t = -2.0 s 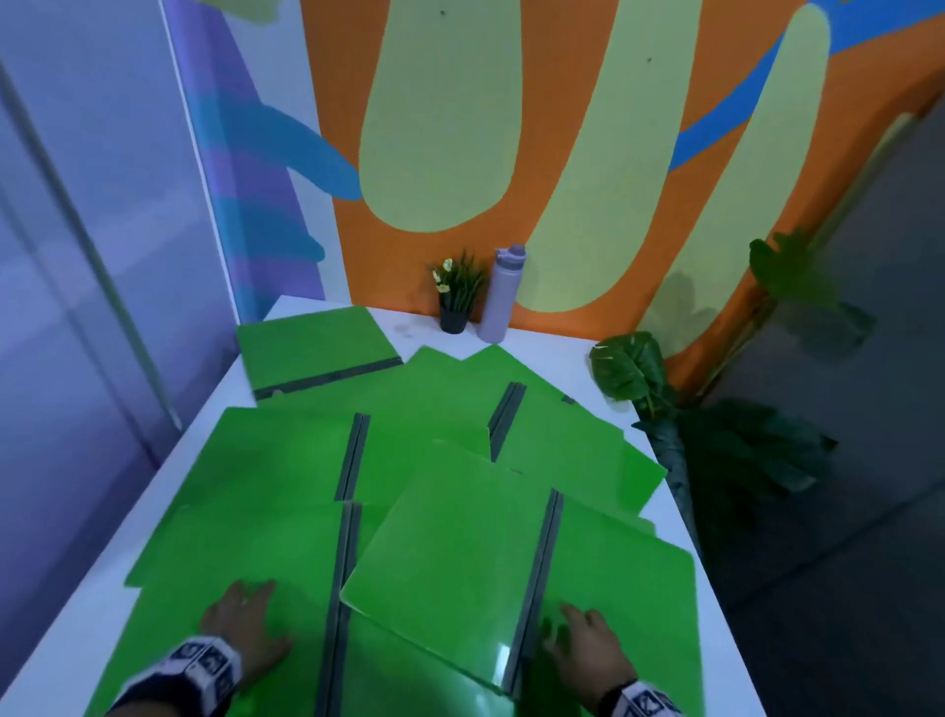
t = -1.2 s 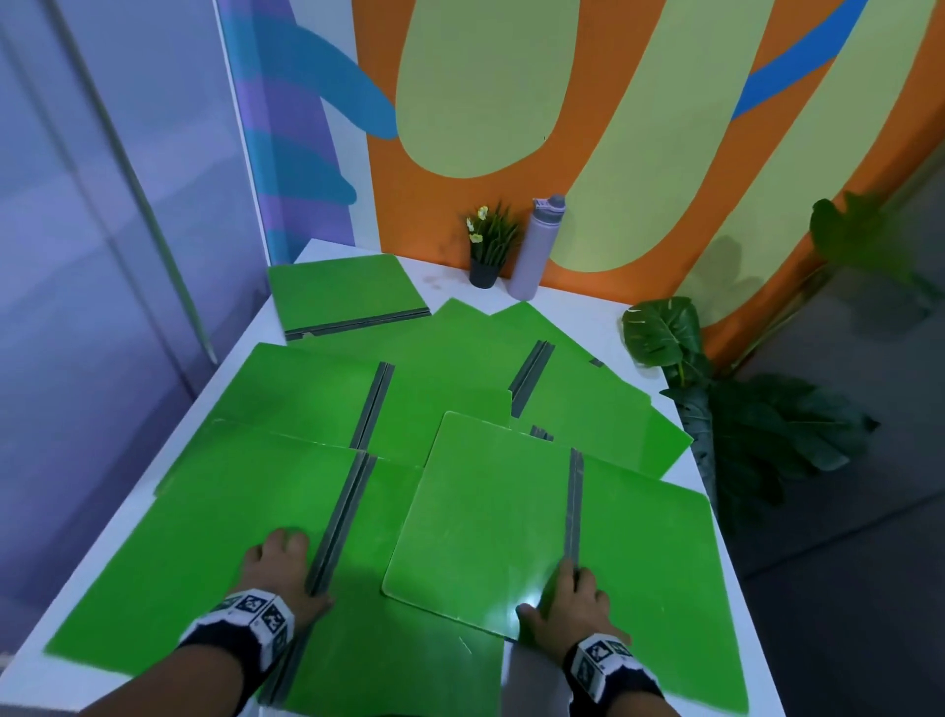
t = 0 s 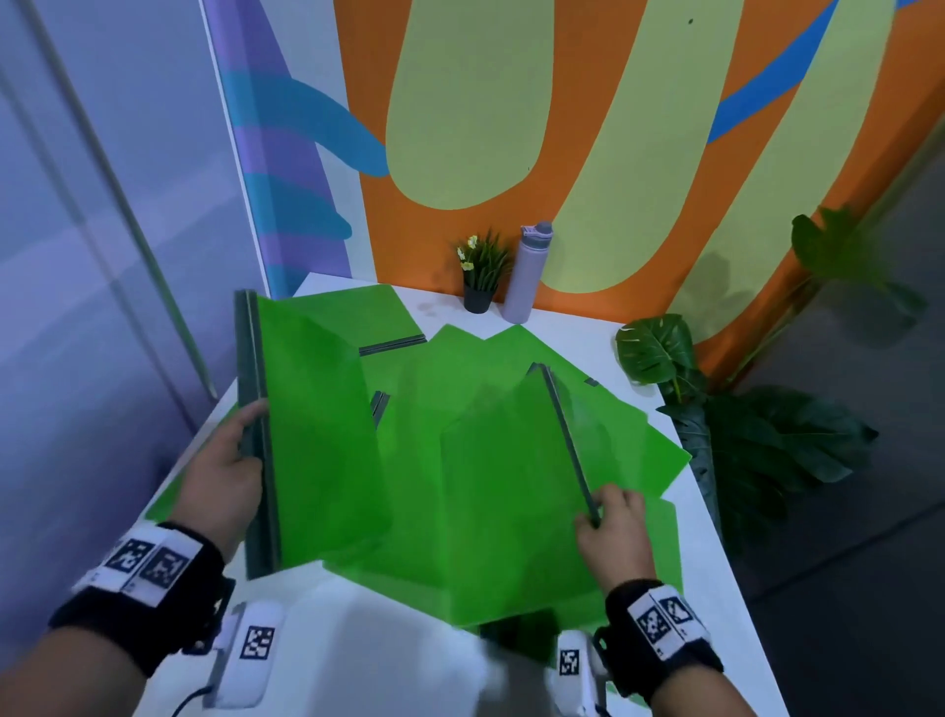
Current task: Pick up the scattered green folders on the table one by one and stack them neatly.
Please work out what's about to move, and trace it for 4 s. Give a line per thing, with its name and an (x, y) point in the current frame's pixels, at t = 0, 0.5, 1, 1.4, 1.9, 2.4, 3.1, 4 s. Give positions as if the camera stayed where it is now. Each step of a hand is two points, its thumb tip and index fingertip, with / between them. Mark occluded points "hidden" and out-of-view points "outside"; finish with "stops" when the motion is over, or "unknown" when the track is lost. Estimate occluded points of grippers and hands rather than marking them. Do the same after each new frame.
green folder with grey spine: (313, 436) (390, 575) (443, 378) hidden hidden hidden hidden hidden
green folder with grey spine: (529, 495) (413, 493) (462, 525) (497, 563) (488, 591) (499, 569) (461, 484) (402, 526)
green folder with grey spine: (399, 458) (399, 458) (399, 458) (346, 464) (298, 535) (276, 520) (347, 484) hidden
green folder with grey spine: (650, 540) (650, 540) (650, 540) (650, 540) (650, 540) (650, 540) (650, 540) (557, 571)
left hand: (245, 467)/(276, 400) (309, 460)/(346, 480) (376, 485)/(380, 464) (357, 545)/(342, 508) (315, 580)/(276, 553) (271, 551)/(274, 526) (347, 467)/(365, 453) (325, 534)/(317, 515)
right hand: (582, 518)/(589, 510) (457, 577)/(431, 556) (517, 518)/(563, 476) (565, 549)/(592, 519) (560, 578)/(580, 551) (563, 555)/(586, 523) (531, 487)/(556, 481) (516, 627)/(556, 567)

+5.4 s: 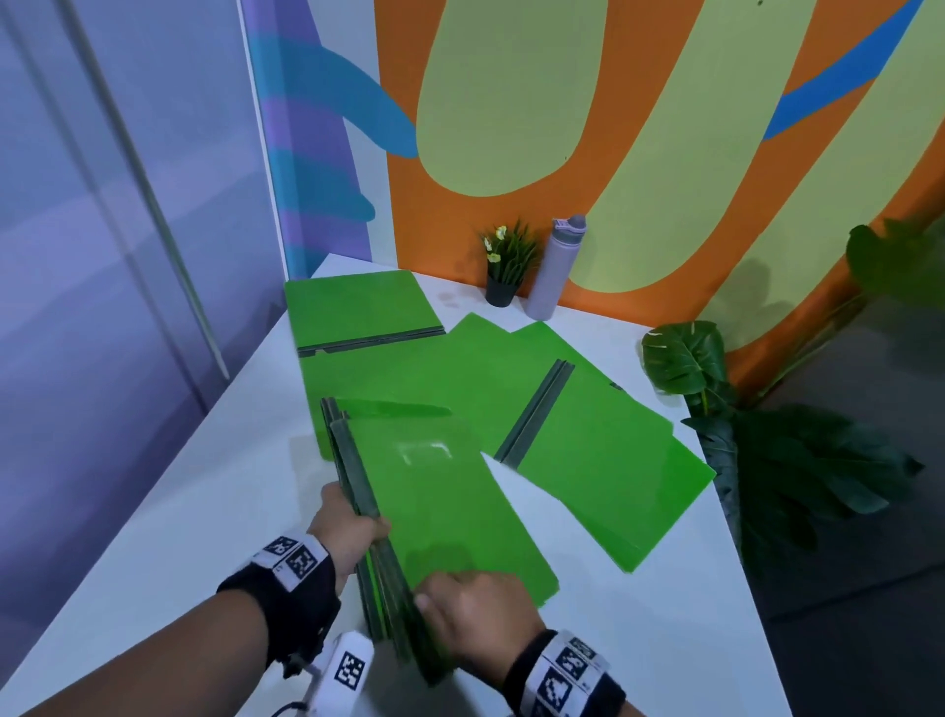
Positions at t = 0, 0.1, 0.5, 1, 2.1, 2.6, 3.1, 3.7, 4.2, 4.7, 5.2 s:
green folder with grey spine: (443, 517) (435, 524) (475, 524) (505, 533) (498, 563) (516, 542) (481, 462) (425, 502) (431, 503) (438, 501) hidden
green folder with grey spine: (371, 342) (371, 342) (371, 342) (374, 345) (324, 545) (297, 519) (339, 420) hidden hidden hidden hidden
green folder with grey spine: (536, 414) (536, 414) (536, 414) (536, 414) (536, 414) (536, 414) (536, 414) (574, 437) (576, 451) (509, 403) (410, 493)
left hand: (395, 518)/(363, 496) (382, 525)/(362, 489) (393, 488)/(401, 469) (357, 482)/(348, 448) (341, 544)/(333, 514) (286, 486)/(281, 492) (277, 429)/(285, 430) (364, 499)/(353, 494) (361, 501)/(348, 495) (376, 501)/(366, 503) (370, 532)/(343, 522)
right hand: (416, 591)/(436, 613) (457, 555)/(457, 562) (554, 522)/(579, 508) (581, 537)/(605, 525) (578, 559)/(582, 552) (595, 547)/(614, 535) (556, 496)/(575, 488) (547, 496)/(553, 494) (585, 523)/(583, 513) (539, 463)/(536, 462) (502, 535)/(485, 528)

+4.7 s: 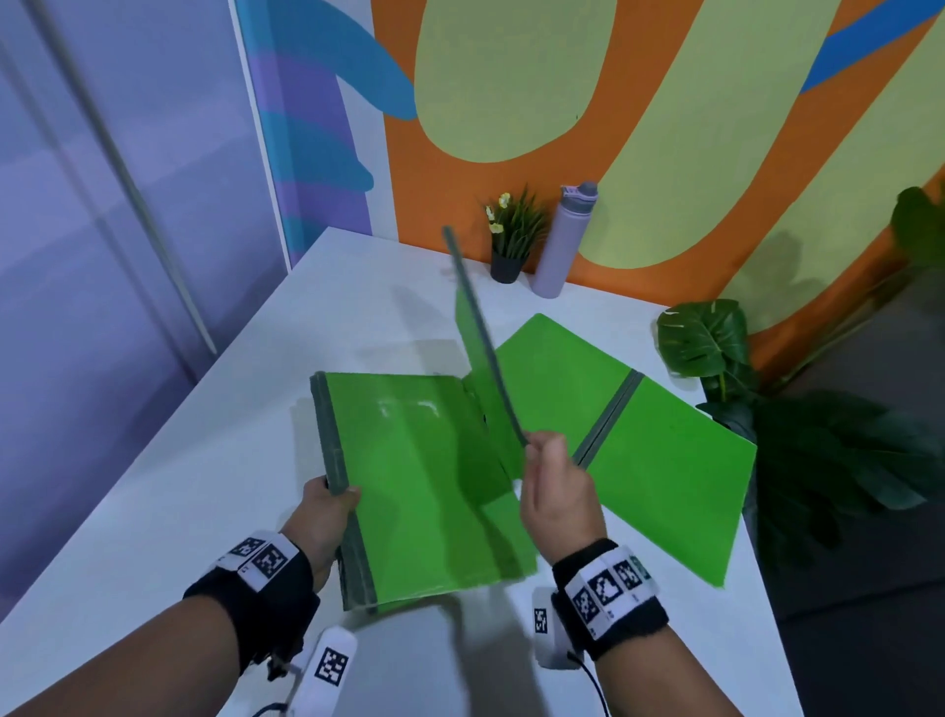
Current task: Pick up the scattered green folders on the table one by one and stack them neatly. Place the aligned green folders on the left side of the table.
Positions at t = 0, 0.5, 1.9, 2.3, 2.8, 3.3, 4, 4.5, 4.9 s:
green folder with grey spine: (490, 377) (388, 474) (335, 487) (342, 536) (337, 522) (305, 512) (330, 489) hidden hidden
green folder with grey spine: (613, 421) (613, 421) (518, 536) (517, 563) (512, 567) (533, 540) (365, 374) (327, 496) (392, 479)
left hand: (358, 482)/(351, 485) (353, 515)/(325, 504) (269, 505)/(255, 478) (279, 559)/(264, 541) (281, 531)/(263, 519) (250, 520)/(237, 511) (313, 510)/(309, 523) (328, 520)/(291, 508) (332, 492)/(336, 437)
right hand: (529, 447)/(527, 445) (492, 522)/(476, 515) (557, 567)/(562, 557) (583, 595)/(573, 574) (573, 598)/(570, 580) (620, 566)/(614, 556) (547, 398)/(504, 374) (398, 611)/(388, 592) (505, 505)/(562, 455)

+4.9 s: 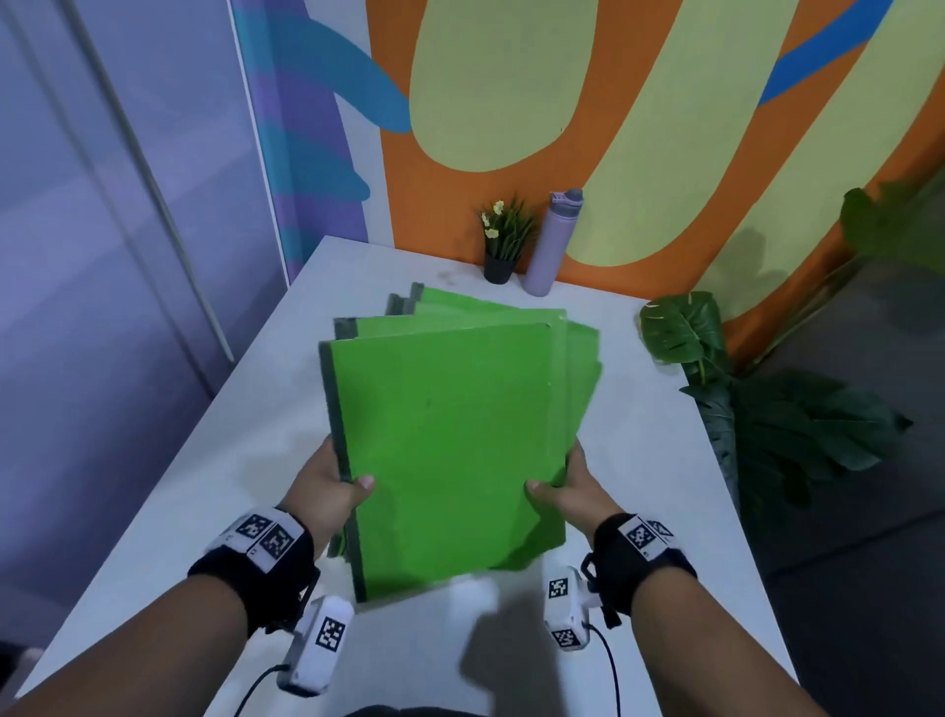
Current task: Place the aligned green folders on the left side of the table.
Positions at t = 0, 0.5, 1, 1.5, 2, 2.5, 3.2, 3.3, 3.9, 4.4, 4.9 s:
green folder with grey spine: (446, 455) (465, 460) (462, 453) (463, 450) (445, 456) (455, 453) (462, 447) (461, 442) (454, 405) (337, 433) (368, 351)
left hand: (372, 479)/(375, 429) (395, 480)/(387, 431) (395, 461)/(376, 394) (398, 432)/(372, 359) (410, 405)/(380, 378) (418, 413)/(385, 374) (408, 439)/(372, 408) (411, 430)/(361, 405) (373, 462)/(368, 449) (291, 481)/(260, 488) (341, 421)/(323, 405)
right hand: (525, 482)/(569, 437) (534, 487)/(541, 442) (544, 471)/(553, 410) (571, 433)/(568, 376) (491, 397)/(487, 392) (563, 390)/(563, 371) (549, 460)/(549, 458) (549, 451)/(545, 434) (539, 426)/(535, 422) (501, 528)/(494, 504) (506, 533)/(491, 512)

